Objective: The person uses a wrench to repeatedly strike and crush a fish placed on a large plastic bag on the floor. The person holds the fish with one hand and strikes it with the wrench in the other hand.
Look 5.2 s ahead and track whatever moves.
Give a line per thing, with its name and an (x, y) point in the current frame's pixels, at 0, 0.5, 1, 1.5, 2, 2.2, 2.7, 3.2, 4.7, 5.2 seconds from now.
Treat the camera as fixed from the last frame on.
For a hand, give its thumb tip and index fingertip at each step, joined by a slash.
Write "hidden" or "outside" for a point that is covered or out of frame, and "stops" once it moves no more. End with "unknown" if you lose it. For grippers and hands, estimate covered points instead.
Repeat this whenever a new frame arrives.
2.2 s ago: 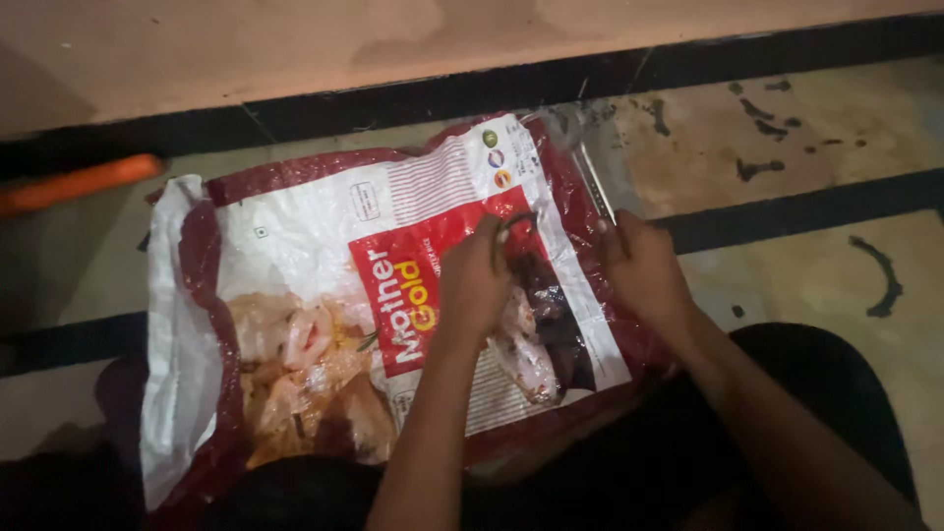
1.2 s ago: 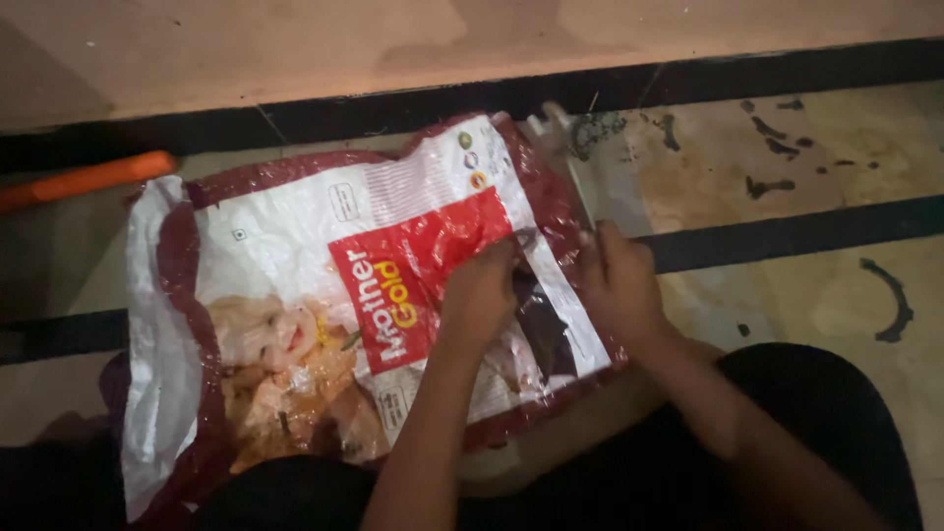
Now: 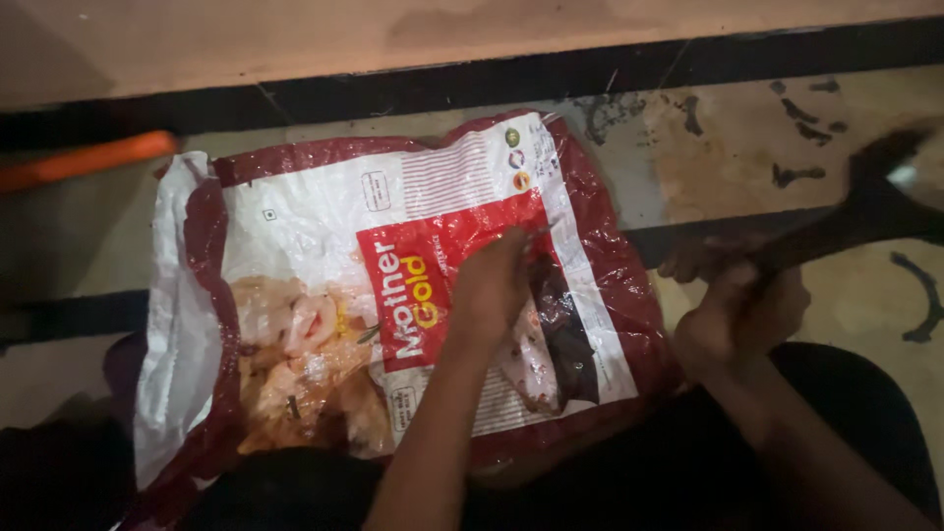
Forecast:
steel open-ended wrench: (804, 243) (563, 239) (576, 229) (645, 184) (711, 148) (724, 159) (636, 207) (657, 190) (668, 168) (672, 200)
dark notched ring plate: (528, 254) (525, 261) (519, 256) (535, 258) (474, 202) (510, 208) (538, 246) (540, 245) (534, 231) (536, 246)
left hand: (523, 258)/(520, 243) (512, 268)/(516, 251) (508, 259)/(512, 244) (517, 257)/(518, 240) (457, 204)/(462, 207) (486, 209)/(493, 213) (521, 255)/(528, 240) (528, 237)/(528, 240) (519, 232)/(523, 231) (524, 240)/(524, 232)
right hand: (744, 253)/(723, 236) (586, 280)/(586, 271) (592, 253)/(602, 251) (628, 229)/(620, 258) (696, 187)/(683, 211) (704, 178)/(685, 201) (616, 251)/(604, 247) (657, 218)/(645, 241) (664, 212)/(650, 236) (651, 260)/(643, 245)

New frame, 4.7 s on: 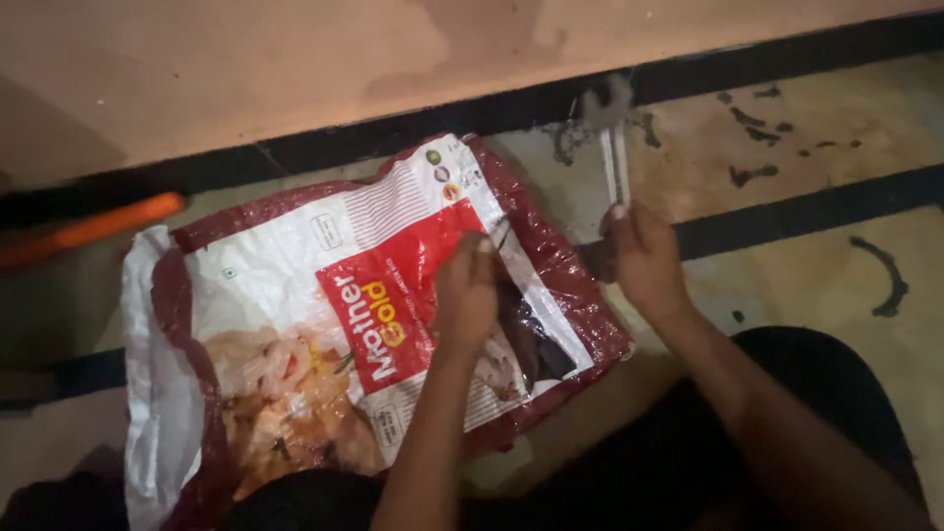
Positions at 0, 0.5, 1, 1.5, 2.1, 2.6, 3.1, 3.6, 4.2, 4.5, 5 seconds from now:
steel open-ended wrench: (617, 177) (618, 206) (591, 193) (566, 264) (584, 210) (579, 212) (577, 217) (564, 237) (574, 274) (556, 320) (661, 196)
dark notched ring plate: (497, 248) (501, 262) (521, 268) (533, 269) (529, 275) (525, 266) (525, 278) (525, 284) (536, 290) (525, 298) (502, 257)
left hand: (483, 250)/(488, 249) (488, 258)/(489, 250) (507, 268)/(509, 258) (522, 283)/(531, 276) (534, 279)/(525, 279) (521, 271)/(520, 274) (521, 276)/(524, 272) (527, 280)/(527, 272) (532, 293)/(526, 292) (524, 297)/(526, 288) (503, 255)/(497, 239)
right hand: (619, 218)/(609, 242) (605, 264)/(598, 251) (595, 226)/(602, 241) (570, 300)/(573, 290) (596, 235)/(593, 253) (593, 247)/(598, 263) (591, 271)/(599, 269) (577, 304)/(585, 296) (593, 313)/(586, 309) (584, 351)/(579, 342) (654, 224)/(637, 246)

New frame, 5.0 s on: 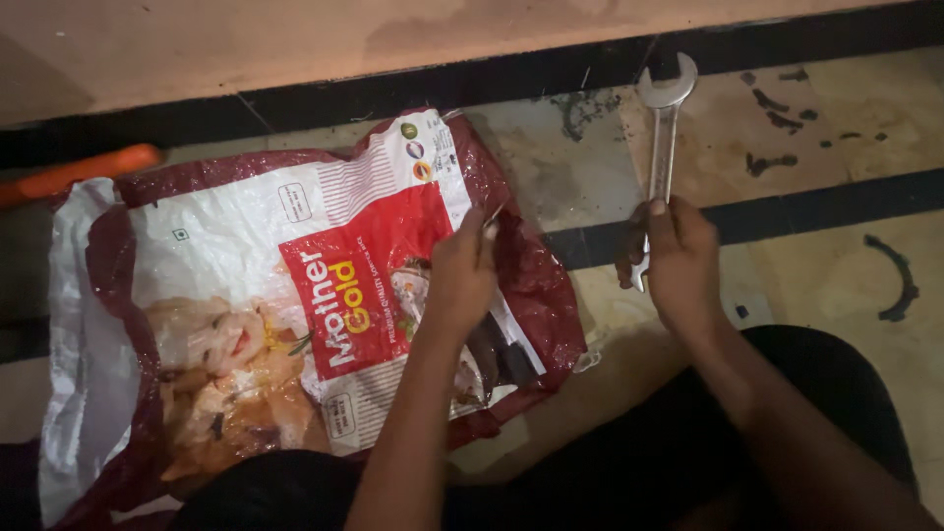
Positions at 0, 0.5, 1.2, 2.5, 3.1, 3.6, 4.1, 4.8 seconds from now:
steel open-ended wrench: (659, 170) (547, 219) (593, 169) (624, 198) (641, 157) hidden hidden hidden
dark notched ring plate: (490, 230) (495, 236) (505, 238) (434, 201) (446, 223) (135, 149) (94, 201) (114, 188)
Mother Gold plastic sack: (313, 310) (313, 310) (313, 310) (313, 310) (313, 310) (274, 267) (323, 275) (331, 283)
left hand: (491, 228)/(486, 211) (484, 244)/(487, 231) (497, 245)/(500, 222) (413, 212)/(428, 219) (426, 225)/(438, 229) (139, 312)/(145, 237) (30, 296)/(82, 237) (36, 252)/(83, 241)
right hand: (650, 201)/(631, 224) (569, 259)/(576, 259) (600, 236)/(609, 235) (623, 233)/(636, 226) (615, 200)/(631, 205) (468, 342)/(479, 319) (495, 391)/(488, 371) (498, 372)/(498, 361)

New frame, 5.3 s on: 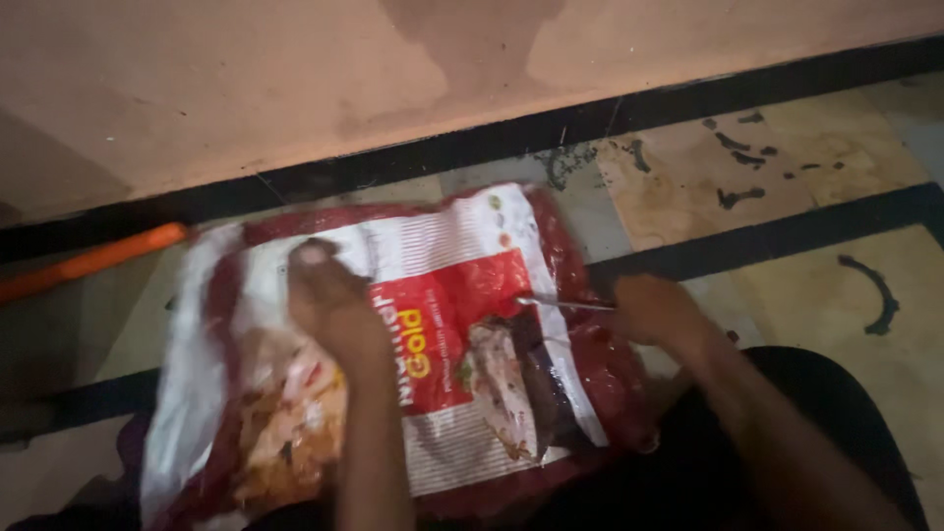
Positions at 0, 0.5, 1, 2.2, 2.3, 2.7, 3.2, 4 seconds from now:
steel open-ended wrench: (578, 305) (588, 231) (546, 248) (582, 212) (639, 161) (673, 178) (657, 189) (634, 208)
dark notched ring plate: (314, 258) (494, 289) (494, 294) (498, 304) (500, 295) (470, 254) (495, 259) (509, 292)
left hand: (310, 253)/(340, 260) (489, 282)/(492, 279) (485, 284)/(488, 279) (494, 288)/(493, 288) (495, 280)/(503, 280) (445, 246)/(460, 254) (462, 266)/(473, 259) (487, 296)/(499, 284)
right hand: (593, 323)/(617, 318) (599, 245)/(610, 238) (569, 285)/(571, 277) (588, 278)/(578, 279) (642, 217)/(627, 238) (668, 208)/(644, 231) (652, 220)/(628, 246) (620, 280)/(617, 280)

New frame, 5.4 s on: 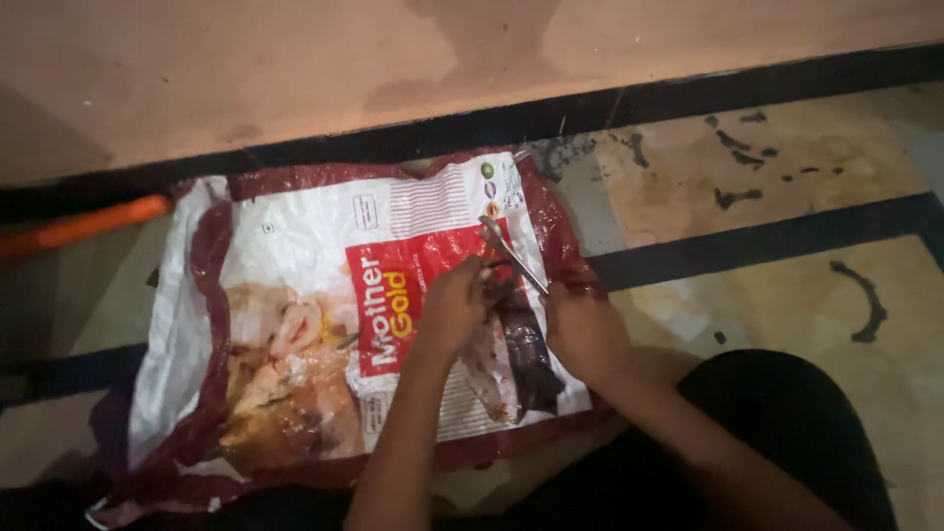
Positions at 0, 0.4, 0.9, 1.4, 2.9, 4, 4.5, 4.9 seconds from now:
steel open-ended wrench: (527, 274) (560, 243) (578, 214) (662, 144) (604, 203) (560, 278) (578, 237) (544, 283)
dark notched ring plate: (499, 280) (502, 277) (506, 271) (517, 286) (514, 283) (519, 285) (519, 284) (510, 289)
left hand: (480, 281)/(488, 263) (485, 270)/(486, 265) (496, 268)/(505, 272) (510, 279)/(510, 282) (508, 264)/(510, 270) (519, 266)/(513, 281) (516, 264)/(515, 277) (516, 269)/(512, 260)
right hand: (550, 302)/(559, 298) (574, 274)/(573, 264) (578, 259)/(578, 276) (643, 211)/(623, 213) (602, 254)/(595, 276) (568, 296)/(562, 306) (602, 266)/(598, 270) (566, 320)/(566, 313)

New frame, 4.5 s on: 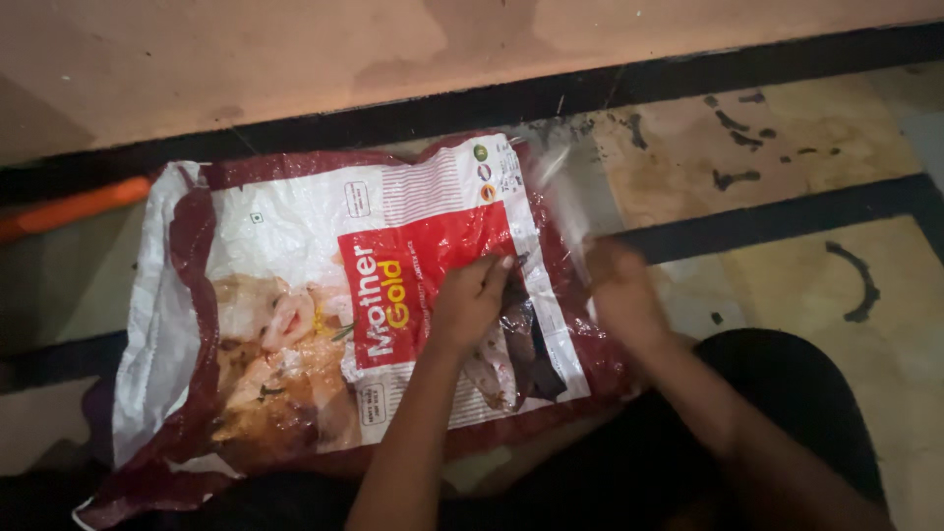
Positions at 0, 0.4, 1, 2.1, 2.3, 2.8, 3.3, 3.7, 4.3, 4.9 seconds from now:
steel open-ended wrench: (572, 229) (537, 276) (552, 244) (817, 163) (535, 279) (610, 200) (574, 215) (538, 259) (574, 195) (563, 212)
dark notched ring plate: (510, 277) (501, 283) (501, 274) (503, 272) (497, 266) (503, 269) (494, 267) (494, 267) (504, 264) (505, 273)
left hand: (508, 258)/(506, 270) (507, 262)/(504, 253) (498, 253)/(495, 276) (498, 251)/(506, 259) (499, 249)/(501, 259) (497, 251)/(494, 279) (482, 245)/(503, 274) (486, 245)/(505, 271) (492, 246)/(494, 270) (488, 242)/(492, 283)
right hand: (597, 259)/(593, 262) (559, 314)/(559, 306) (579, 262)/(576, 264) (694, 236)/(663, 237) (550, 295)/(547, 301) (609, 230)/(594, 253) (578, 250)/(570, 274) (546, 268)/(543, 300) (587, 240)/(579, 263) (579, 249)/(590, 253)

